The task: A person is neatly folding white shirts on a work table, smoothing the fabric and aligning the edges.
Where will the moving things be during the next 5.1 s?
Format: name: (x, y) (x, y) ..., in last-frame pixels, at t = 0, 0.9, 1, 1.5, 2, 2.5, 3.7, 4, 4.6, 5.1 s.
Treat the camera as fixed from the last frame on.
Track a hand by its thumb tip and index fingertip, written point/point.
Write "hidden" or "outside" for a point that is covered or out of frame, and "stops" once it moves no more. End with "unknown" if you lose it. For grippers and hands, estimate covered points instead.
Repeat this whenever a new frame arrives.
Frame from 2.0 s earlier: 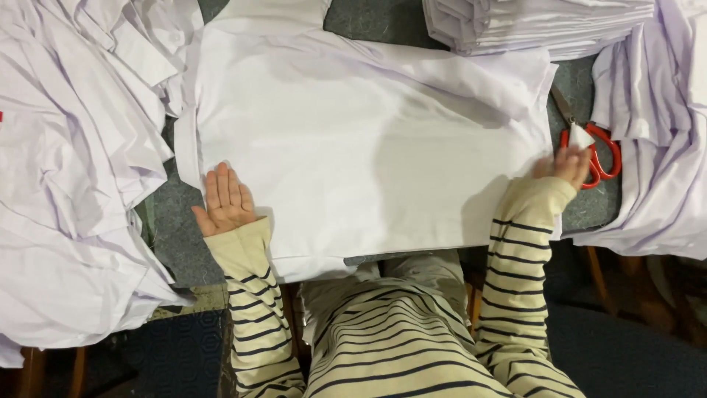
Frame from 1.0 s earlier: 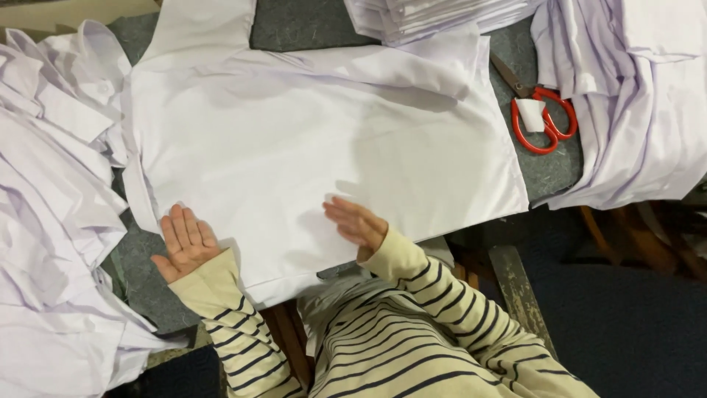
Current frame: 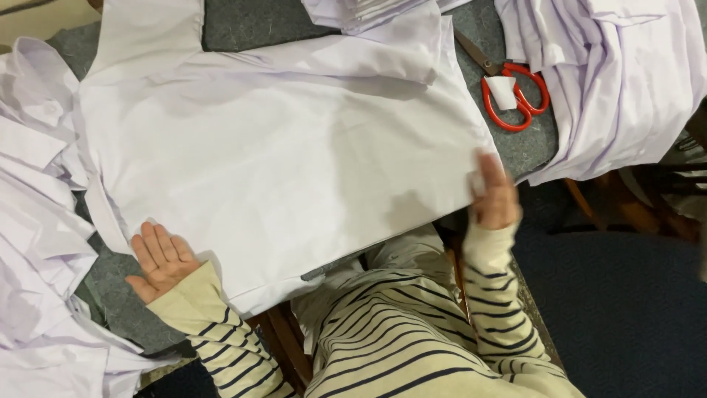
white short-sleeved shirt: (282, 166) (281, 168) (281, 168) (281, 168) (281, 166) (296, 165) (301, 169) (301, 169) (296, 175) (291, 151)
left hand: (130, 281)/(138, 239) (121, 310)/(127, 268) (106, 323)/(109, 282) (134, 316)/(153, 278) (173, 312)/(157, 312) (192, 312)/(179, 320) (185, 320)/(164, 319) (174, 331)/(179, 316) (170, 329)/(182, 317) (132, 264)/(135, 258)
right hand: (483, 201)/(488, 164) (495, 168)/(471, 153) (521, 166)/(498, 151) (485, 173)/(456, 164) (500, 172)/(489, 167) (514, 188)/(513, 189) (516, 189)/(511, 186) (508, 209)/(510, 184) (516, 193)/(512, 193) (492, 115)/(503, 125)

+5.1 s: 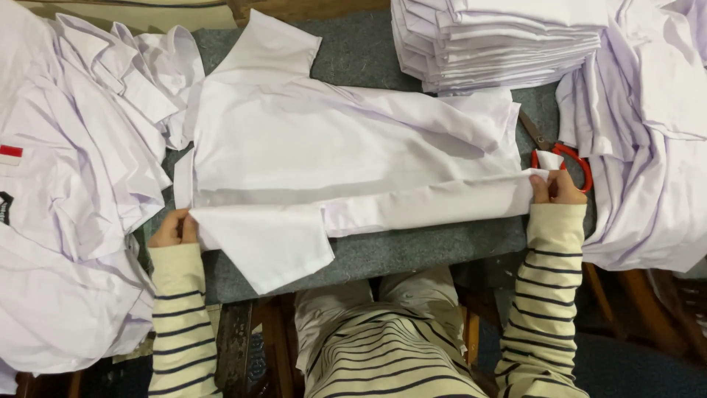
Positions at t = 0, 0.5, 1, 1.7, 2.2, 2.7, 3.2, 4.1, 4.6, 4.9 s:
left hand: (190, 220)/(193, 216) (194, 215)/(192, 212) (202, 205)/(200, 207) (331, 209)/(331, 192) (361, 215)/(361, 185) (359, 216)/(358, 186) (241, 246)/(222, 240) (191, 243)/(188, 239) (206, 243)/(201, 241) (205, 240)/(202, 243)
right hand: (537, 179)/(546, 191) (531, 167)/(543, 169) (528, 164)/(536, 169) (429, 179)/(413, 159) (500, 164)/(474, 154) (506, 170)/(500, 152) (475, 183)/(477, 162) (506, 190)/(510, 179) (538, 200)/(543, 207) (543, 195)/(553, 199)

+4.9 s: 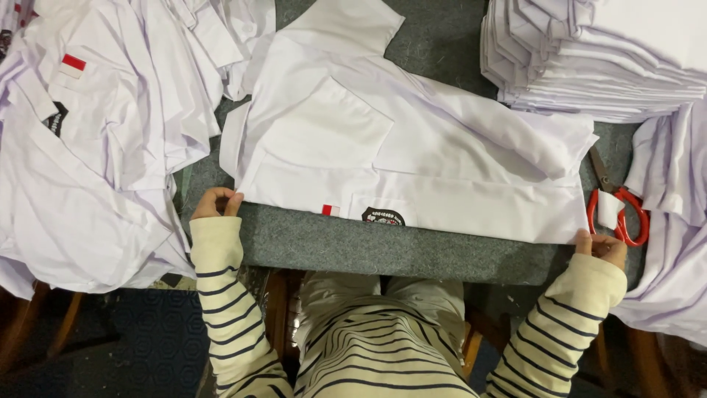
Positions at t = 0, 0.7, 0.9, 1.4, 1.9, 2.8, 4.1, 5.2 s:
white short-sleeved shirt: (403, 153) (401, 167) stops
left hand: (238, 196)/(234, 198) (236, 213)/(232, 217) (240, 209)/(233, 223) (242, 208)/(229, 218) (247, 209)/(236, 216) (240, 198)/(234, 189) (252, 177)/(249, 182) (366, 218)/(369, 187)
right hand: (586, 234)/(595, 240) (569, 241)/(588, 238) (513, 231)/(536, 213) (514, 231)/(534, 213) (514, 231)/(534, 213) (513, 230)/(533, 212) (544, 208)/(549, 208) (387, 233)/(394, 195)

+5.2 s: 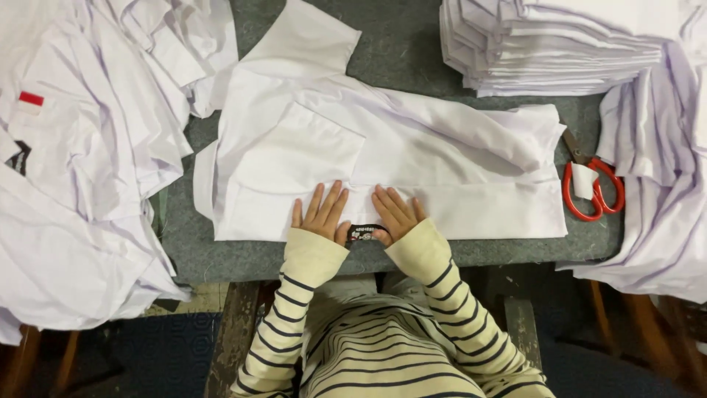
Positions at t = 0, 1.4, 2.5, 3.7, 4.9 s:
left hand: (348, 223)/(348, 192) (296, 231)/(248, 204) (220, 222)/(212, 229) (246, 214)/(233, 215) (202, 241)/(198, 240)
right hand: (371, 235)/(374, 197) (514, 206)/(537, 179) (495, 211)/(518, 186) (470, 215)/(477, 191) (570, 232)/(570, 228)

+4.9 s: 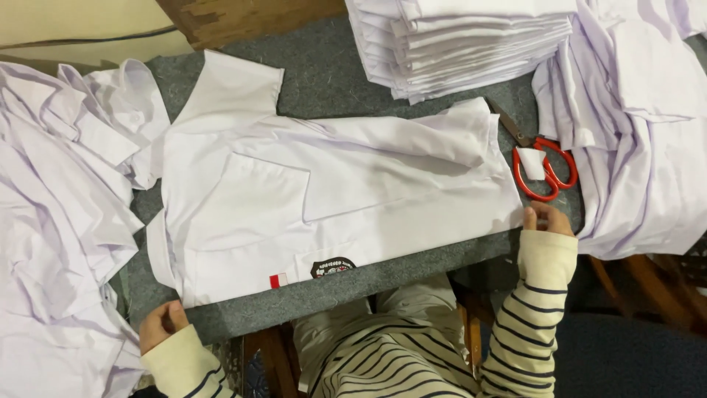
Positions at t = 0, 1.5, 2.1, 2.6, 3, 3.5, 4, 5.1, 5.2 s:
white short-sleeved shirt: (331, 193) (339, 194) (346, 191) (336, 201) (335, 200) stops
left hand: (172, 303)/(170, 302) (206, 268)/(188, 260) (218, 263)/(201, 263) (206, 271)/(202, 266) (193, 263)/(225, 247) (223, 234)/(219, 230) (211, 229)/(183, 217) (262, 241)/(244, 223) (261, 241)/(229, 221)
right hand: (530, 210)/(531, 206) (353, 212)/(348, 192) (275, 170)/(284, 156) (273, 171)/(258, 148) (263, 259)/(231, 262) (283, 276)/(260, 273) (317, 230)/(299, 216) (280, 268)/(270, 238) (280, 272)/(272, 237)

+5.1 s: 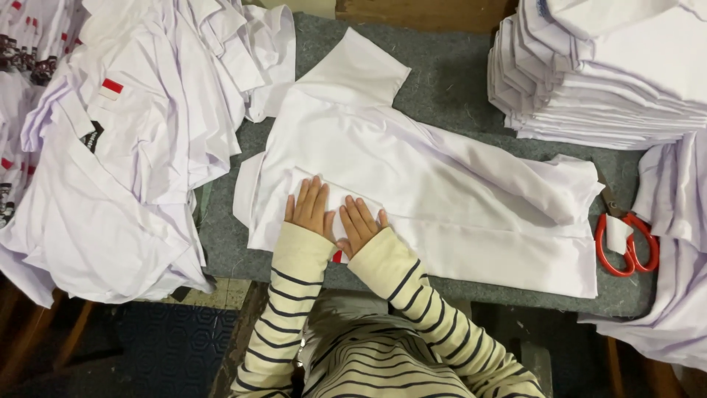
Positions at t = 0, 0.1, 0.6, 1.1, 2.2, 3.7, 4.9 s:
white short-sleeved shirt: (411, 193) (412, 195) (408, 198) (405, 199) (411, 197) (410, 200) (402, 207)
left hand: (334, 210)/(324, 188) (331, 210)/(311, 181) (324, 210)/(295, 176) (319, 212)/(290, 178) (382, 245)/(392, 223) (242, 239)/(242, 250) (251, 189)/(252, 183)
right hand: (338, 241)/(341, 211) (337, 244)/(342, 210) (445, 247)/(446, 205) (583, 241)/(566, 216) (398, 247)/(393, 219) (590, 277)/(594, 280) (569, 215)/(571, 201)

